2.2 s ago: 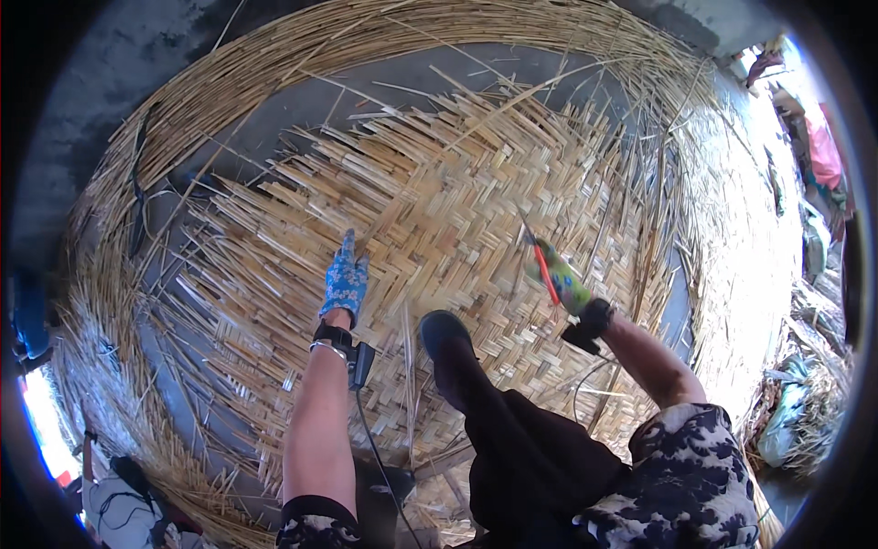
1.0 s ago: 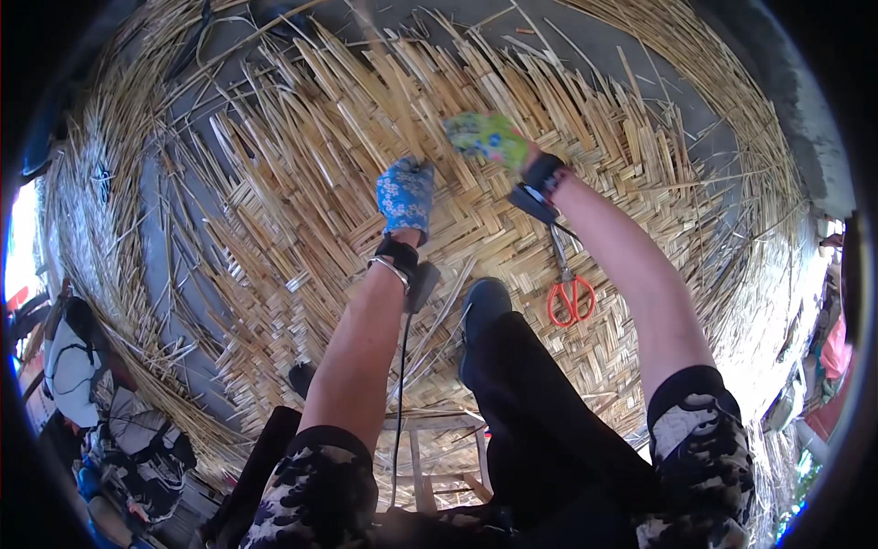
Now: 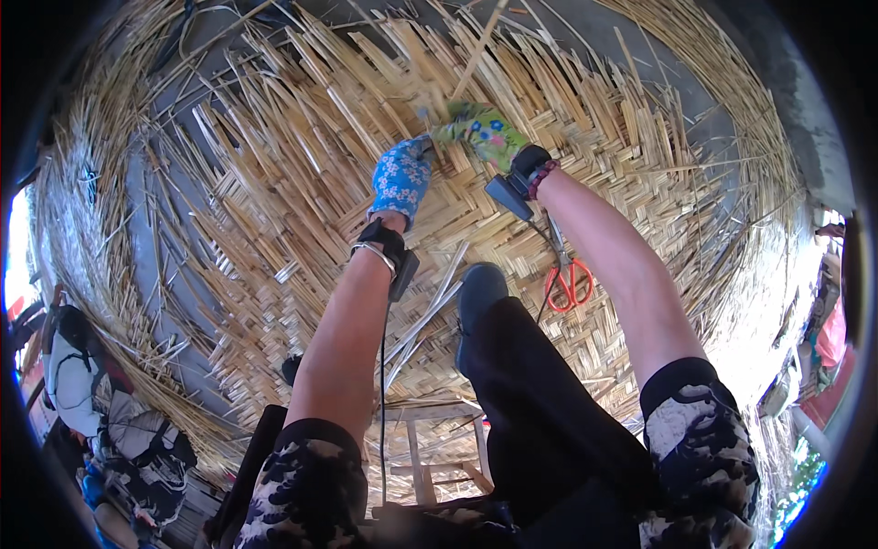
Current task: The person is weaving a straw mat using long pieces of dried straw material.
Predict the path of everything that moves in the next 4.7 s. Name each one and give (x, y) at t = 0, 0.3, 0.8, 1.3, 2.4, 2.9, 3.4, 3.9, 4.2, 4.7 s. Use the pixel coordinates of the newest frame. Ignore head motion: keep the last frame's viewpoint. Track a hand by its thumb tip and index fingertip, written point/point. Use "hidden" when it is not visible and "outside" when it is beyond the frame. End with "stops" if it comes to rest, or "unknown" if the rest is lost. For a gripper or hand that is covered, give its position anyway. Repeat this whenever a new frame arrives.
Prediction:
left hand: (425, 151)/(421, 138) (411, 171)/(395, 143) (432, 191)/(393, 154) (430, 201)/(415, 167) (479, 128)/(470, 132) (477, 126)/(468, 129) (472, 123)/(463, 121) (481, 136)/(481, 126) (525, 117)/(523, 106) (526, 97)/(523, 106)
right hand: (452, 131)/(446, 137) (487, 128)/(481, 115) (465, 144)/(476, 133) (465, 147)/(474, 136) (497, 99)/(502, 82) (504, 93)/(496, 69) (483, 101)/(494, 90) (538, 109)/(524, 105) (578, 111)/(569, 106) (567, 73)/(555, 66)

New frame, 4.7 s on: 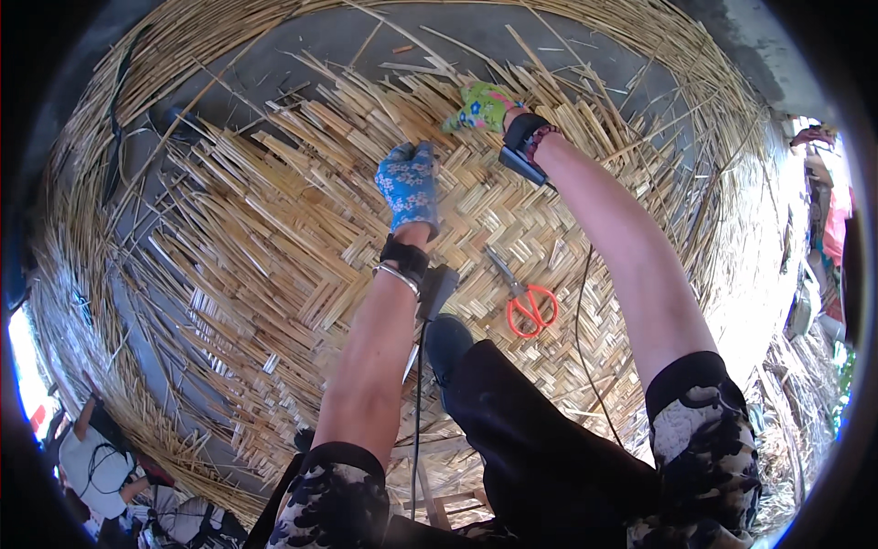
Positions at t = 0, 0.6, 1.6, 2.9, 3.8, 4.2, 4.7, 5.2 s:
flat straw strip: hidden hidden hidden hidden (404, 314) (354, 125) (333, 146) hidden
left hand: (428, 145)/(429, 153) (425, 145)/(423, 153) (439, 161)/(430, 141) (454, 204)/(435, 162) (377, 283)/(376, 290) (367, 264)/(356, 245) (372, 259)/(362, 243) (330, 201)/(324, 202)
right hand: (468, 98)/(457, 93) (456, 113)/(456, 101) (443, 138)/(456, 114) (395, 136)/(377, 127) (450, 308)/(426, 297) (377, 213)/(375, 204) (363, 221)/(363, 208) (374, 213)/(370, 196)

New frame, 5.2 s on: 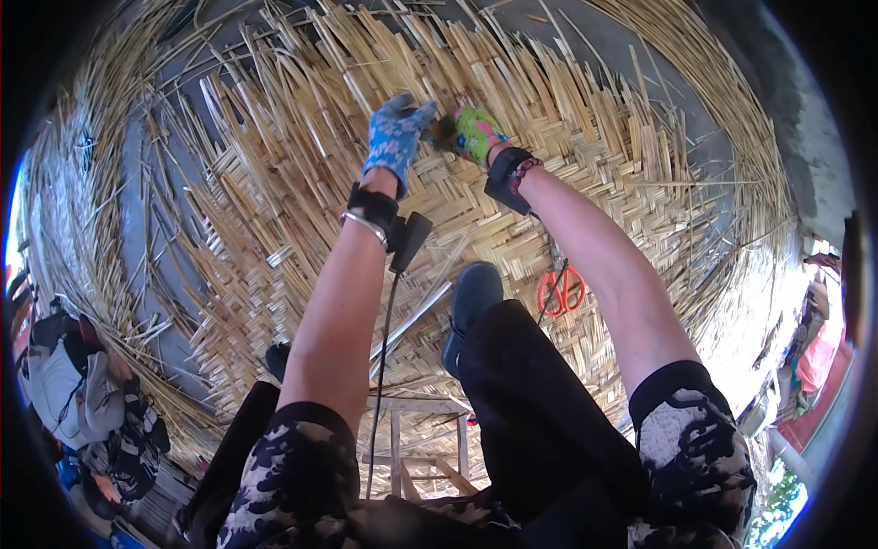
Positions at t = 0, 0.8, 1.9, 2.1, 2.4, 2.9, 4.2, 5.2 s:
long thin straw strip: hidden hidden (434, 217) (254, 316) (245, 282) (236, 193) (289, 215) hidden
left hand: (430, 108)/(418, 109) (440, 116)/(433, 124) (358, 279)/(355, 268) (315, 321)/(318, 310) (285, 355)/(279, 336) (347, 343)/(345, 324) (367, 292)/(359, 268) (369, 167)/(363, 164)
right hand: (447, 144)/(448, 129) (505, 136)/(495, 125) (488, 271)/(472, 250) (430, 280)/(416, 272) (345, 293)/(335, 320) (401, 323)/(392, 325) (396, 268)/(386, 265) (448, 112)/(440, 94)

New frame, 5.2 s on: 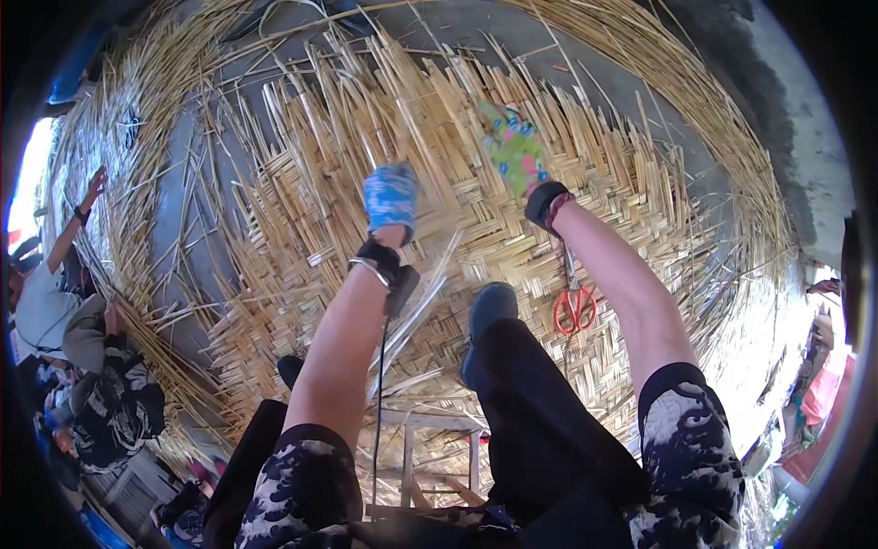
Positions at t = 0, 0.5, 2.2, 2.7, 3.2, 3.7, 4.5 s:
left hand: (414, 185)/(409, 181) (389, 159)/(393, 167) (407, 177)/(408, 175) (413, 183)/(416, 187) (418, 184)/(419, 182) (443, 183)/(407, 162) (483, 172)/(482, 143)
right hand: (485, 144)/(479, 128) (468, 149)/(473, 134) (488, 137)/(477, 130) (494, 153)/(492, 144) (492, 143)/(492, 143) (488, 159)/(492, 153) (509, 162)/(514, 160)

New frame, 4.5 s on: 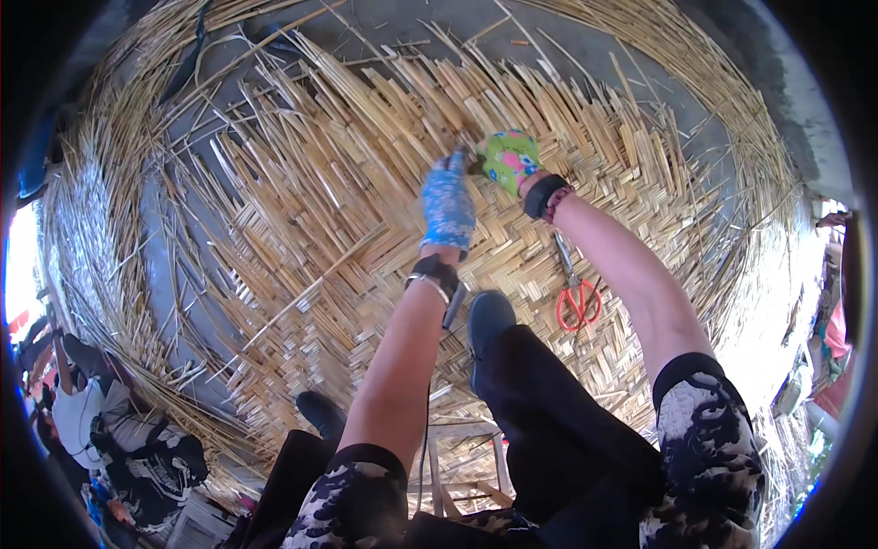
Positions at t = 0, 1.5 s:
left hand: (454, 179)/(447, 149) (474, 159)/(472, 150)
right hand: (481, 162)/(487, 157) (512, 134)/(505, 125)

